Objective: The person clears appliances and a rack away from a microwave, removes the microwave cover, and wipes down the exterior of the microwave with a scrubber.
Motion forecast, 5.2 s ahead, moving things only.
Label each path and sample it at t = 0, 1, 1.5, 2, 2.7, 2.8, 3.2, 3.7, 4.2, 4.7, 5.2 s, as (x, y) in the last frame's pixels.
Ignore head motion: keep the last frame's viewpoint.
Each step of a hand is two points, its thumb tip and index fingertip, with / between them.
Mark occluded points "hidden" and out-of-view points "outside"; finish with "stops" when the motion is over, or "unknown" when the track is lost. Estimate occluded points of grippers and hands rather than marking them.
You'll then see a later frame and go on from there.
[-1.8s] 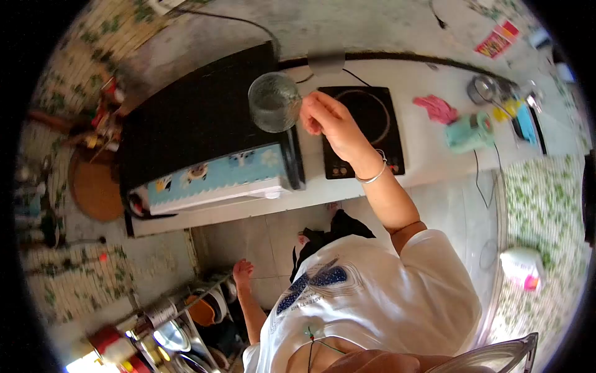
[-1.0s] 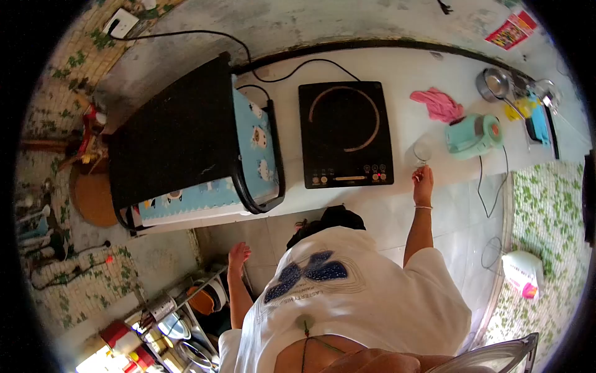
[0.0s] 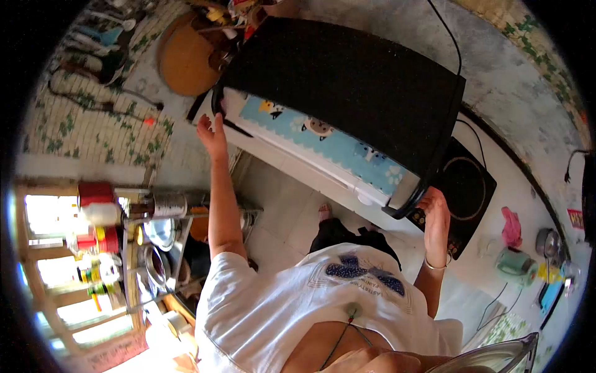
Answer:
black metal shelf rack: (345, 93) (351, 50) (363, 23) outside hidden hidden (488, 29) (154, 289) outside outside outside
left hand: (217, 118)/(207, 117) (216, 74)/(218, 90) (197, 50)/(202, 62) (135, 39)/(141, 52) (96, 43)/(105, 52) (81, 59)/(90, 68) (68, 282)/(84, 285) outside outside outside outside
right hand: (439, 197)/(426, 188) (458, 152)/(454, 170) (486, 184)/(472, 204) (539, 203)/(516, 220) (544, 336)/(521, 341) (540, 352)/(520, 356) (520, 366)/(524, 352) outside unknown

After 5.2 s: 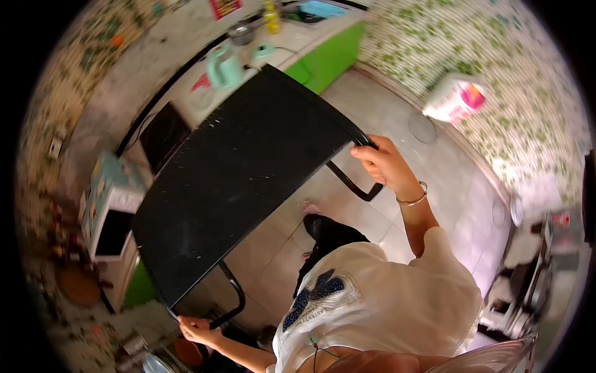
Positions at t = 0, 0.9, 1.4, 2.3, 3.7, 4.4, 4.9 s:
black metal shelf rack: (237, 173) (456, 126) (482, 75) (488, 64) (443, 115) (432, 126) (431, 118)
left hand: (178, 319)/(194, 325) (426, 84)/(423, 97) (454, 42)/(451, 48) (475, 31)/(474, 35) (455, 78)/(448, 72) (458, 106)/(454, 98) (458, 105)/(448, 94)
right hand: (353, 150)/(367, 158) (519, 189)/(518, 195) (522, 119)/(522, 122) (534, 100)/(534, 103) (477, 131)/(478, 132) (467, 133)/(467, 131) (466, 121)/(467, 119)

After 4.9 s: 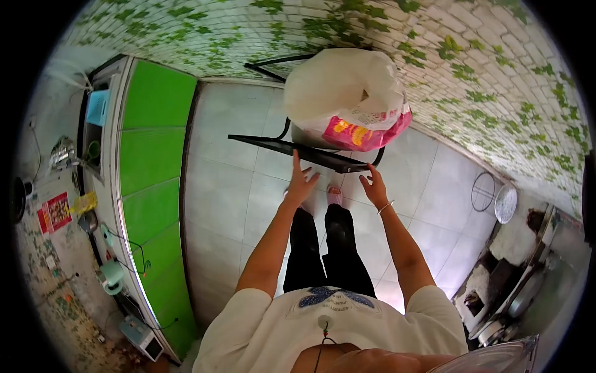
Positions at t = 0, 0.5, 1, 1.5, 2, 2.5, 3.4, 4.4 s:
black metal shelf rack: (307, 154) (298, 135) stops
left hand: (319, 176)/(294, 151) (239, 270)/(227, 264) (266, 329)/(272, 329) (209, 299)/(212, 297) (209, 309)/(213, 307) (201, 332)/(204, 330) (206, 357)/(207, 356) (154, 361)/(155, 359)
right hand: (361, 178)/(369, 163) (366, 197)/(365, 193) (242, 232)/(248, 232) (213, 210)/(219, 210) (145, 219)/(149, 218) (148, 298)/(151, 296) (141, 330)/(143, 329) (137, 343)/(138, 341)

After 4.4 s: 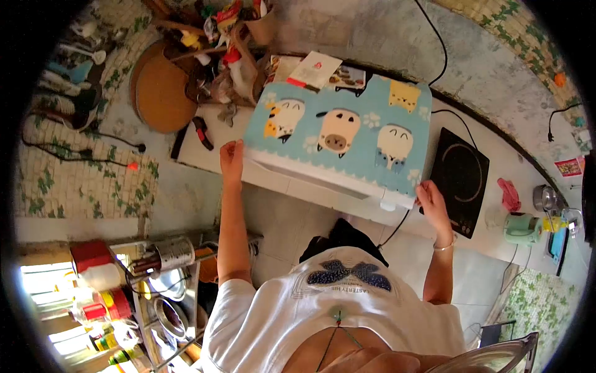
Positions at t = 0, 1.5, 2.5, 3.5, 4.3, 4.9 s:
blue cartoon-print microwave cover: (340, 124) (356, 143) (354, 145) (362, 136) (343, 171) (346, 166)
recipe leaflet with white card: (314, 72) (321, 70) (299, 88) hidden (287, 114) (292, 108)
left hand: (241, 143)/(239, 143) (311, 90)/(311, 64) (274, 72)/(265, 71) unknown
right hand: (417, 188)/(418, 192) (427, 139)/(436, 133) (430, 103)/(433, 97) (415, 132)/(413, 119) (420, 107)/(423, 93) (435, 116)/(434, 108)

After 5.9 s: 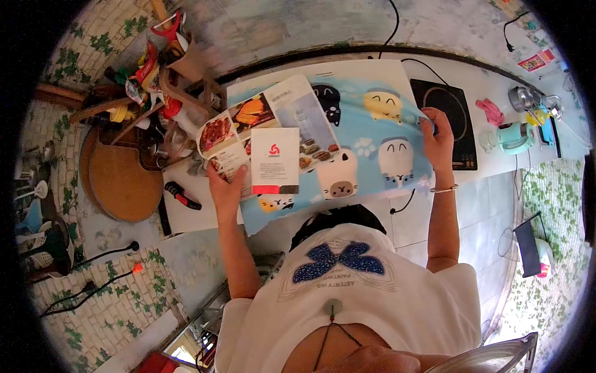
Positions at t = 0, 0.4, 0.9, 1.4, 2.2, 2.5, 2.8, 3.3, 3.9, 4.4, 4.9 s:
blue cartoon-print microwave cover: (345, 149) (326, 160) (342, 156) (295, 183) (410, 287) (430, 326) (426, 365) outside outside hidden hidden
recipe leaflet with white card: (270, 138) (261, 142) (279, 155) (243, 180) (434, 287) (463, 316) (453, 367) outside hidden hidden hidden
left hand: (240, 165)/(216, 157) (234, 170)/(207, 159) (277, 189)/(265, 172) (281, 205)/(281, 191) (418, 328)/(423, 318) (428, 332)/(434, 322) (438, 340)/(438, 337) (420, 364)/(419, 362) (421, 363)/(422, 359) (461, 301)/(462, 296) (472, 250)/(469, 246)
right hand: (423, 120)/(425, 114) (387, 113)/(386, 109) (345, 139)/(353, 127) (304, 245)/(302, 215) (416, 336)/(418, 307) (423, 348)/(428, 335) outside/(417, 368) outside outside (420, 327)/(418, 324) (444, 303)/(443, 302)

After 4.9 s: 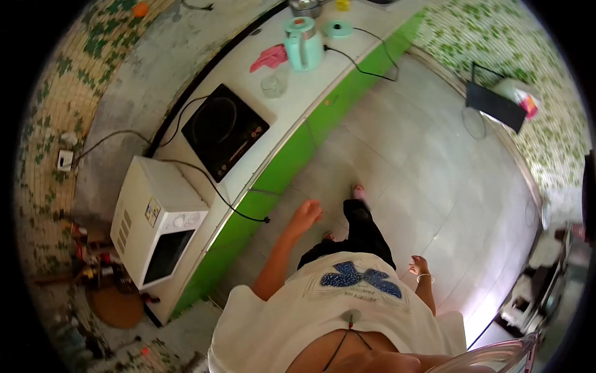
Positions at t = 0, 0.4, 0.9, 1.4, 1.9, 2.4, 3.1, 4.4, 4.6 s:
left hand: (319, 204)/(320, 200) (317, 162)/(316, 161) (287, 128)/(289, 128) (269, 96)/(270, 96) (266, 90)/(268, 92) (256, 90)/(257, 93) (268, 81)/(268, 82) (317, 273)/(315, 270) (301, 285)/(299, 282)
right hand: (411, 257)/(411, 255) (426, 179)/(426, 177) (358, 112)/(358, 113) (355, 87)/(356, 91) (336, 42)/(339, 48) (320, 5)/(328, 7) (321, 17)/(318, 22) (303, 173)/(314, 166) (277, 203)/(287, 195)

